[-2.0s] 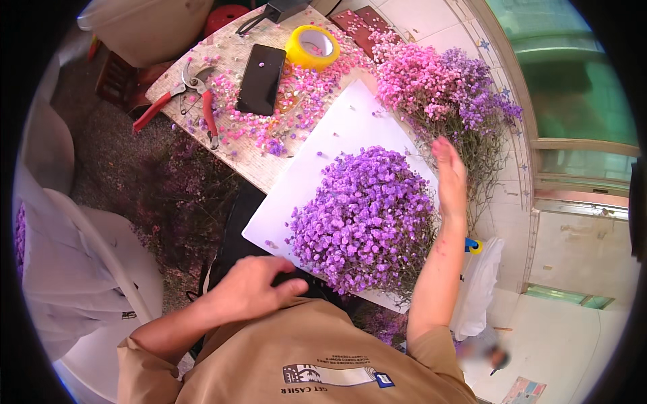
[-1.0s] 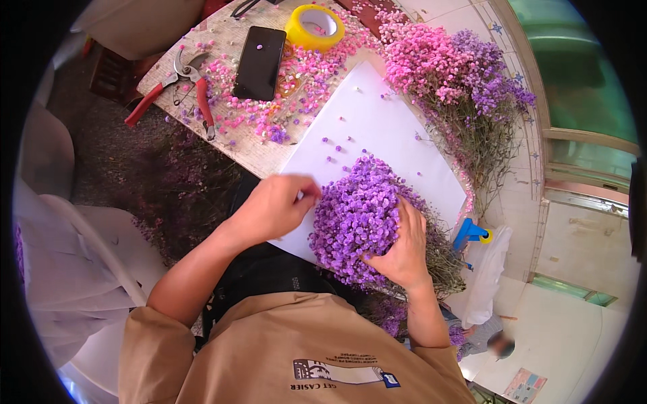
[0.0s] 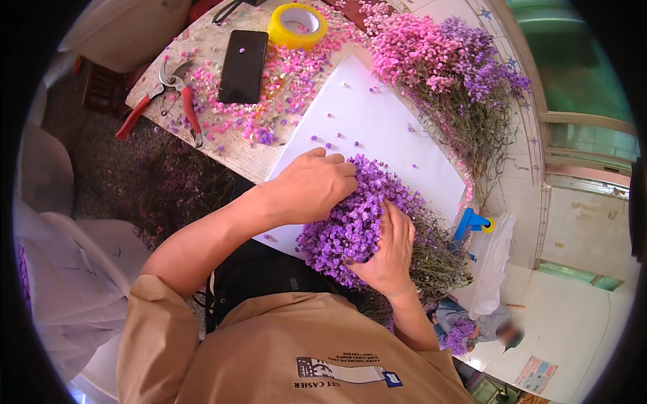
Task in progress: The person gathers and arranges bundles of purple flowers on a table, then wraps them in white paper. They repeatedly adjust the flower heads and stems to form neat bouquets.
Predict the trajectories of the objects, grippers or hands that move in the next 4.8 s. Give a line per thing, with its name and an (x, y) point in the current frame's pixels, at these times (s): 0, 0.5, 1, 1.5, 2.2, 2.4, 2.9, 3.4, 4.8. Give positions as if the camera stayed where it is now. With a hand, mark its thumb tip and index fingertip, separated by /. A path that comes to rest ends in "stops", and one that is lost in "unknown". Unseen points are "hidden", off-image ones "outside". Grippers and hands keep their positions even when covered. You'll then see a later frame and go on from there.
left hand: (326, 198)/(336, 193) (253, 140)/(264, 132) (318, 206)/(324, 204) (320, 208)/(333, 203) (291, 209)/(294, 203) (325, 205)/(329, 199) (317, 207)/(330, 196) (309, 195)/(322, 189) (294, 158)/(299, 143)
right hand: (345, 251)/(382, 201) (338, 253)/(377, 204) (338, 254)/(378, 207) (338, 253)/(377, 207) (338, 250)/(376, 205) (338, 251)/(376, 207) (336, 250)/(376, 206) (334, 250)/(376, 205) (349, 240)/(382, 179)

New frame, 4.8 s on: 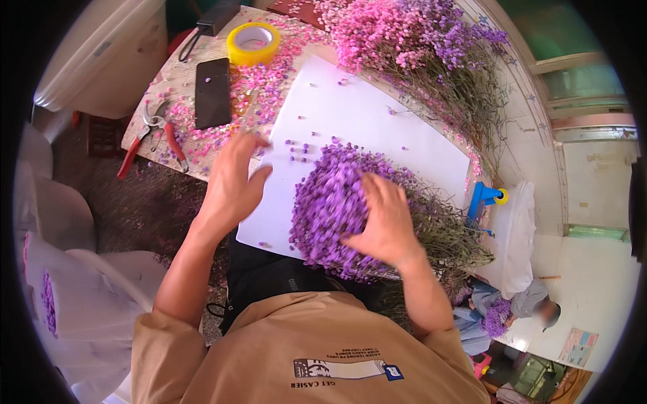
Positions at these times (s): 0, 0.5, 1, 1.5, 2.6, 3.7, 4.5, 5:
purple flower bouquet: (356, 212) (352, 208) (350, 210) (479, 268) hidden (427, 301) (436, 303) (444, 301)
white wrapping paper sheet: (346, 162) (346, 162) (346, 162) (346, 162) (346, 162) (346, 162) (356, 153) (357, 151)
left hand: (268, 165)/(268, 150) (351, 228)/(355, 216) (343, 235)/(351, 214) (369, 271)/(395, 258) (411, 270)/(419, 259) (437, 284)/(445, 284) (348, 243)/(367, 213) (385, 217)/(383, 215)
right hand: (342, 234)/(362, 168) (361, 216)/(355, 157) (352, 234)/(349, 174) (477, 298)/(513, 251) unknown

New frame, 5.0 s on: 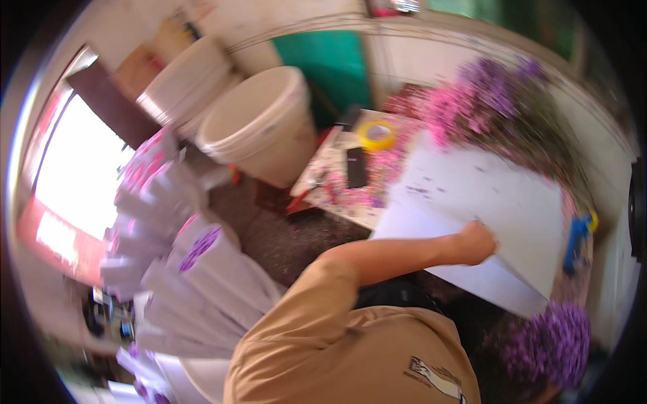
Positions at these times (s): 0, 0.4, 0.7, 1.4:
purple flower bouquet: (546, 345) (591, 326) hidden (442, 230)
white wrapping paper sheet: (473, 217) (515, 175) (495, 218) (478, 222)
left hand: (481, 252)/(480, 251) (542, 243)/(539, 240) (474, 292)/(471, 289) (458, 302)/(456, 300)
right hand: (545, 332)/(574, 314) (559, 317)/(587, 295) (586, 335)/(617, 311) (443, 243)/(443, 193)

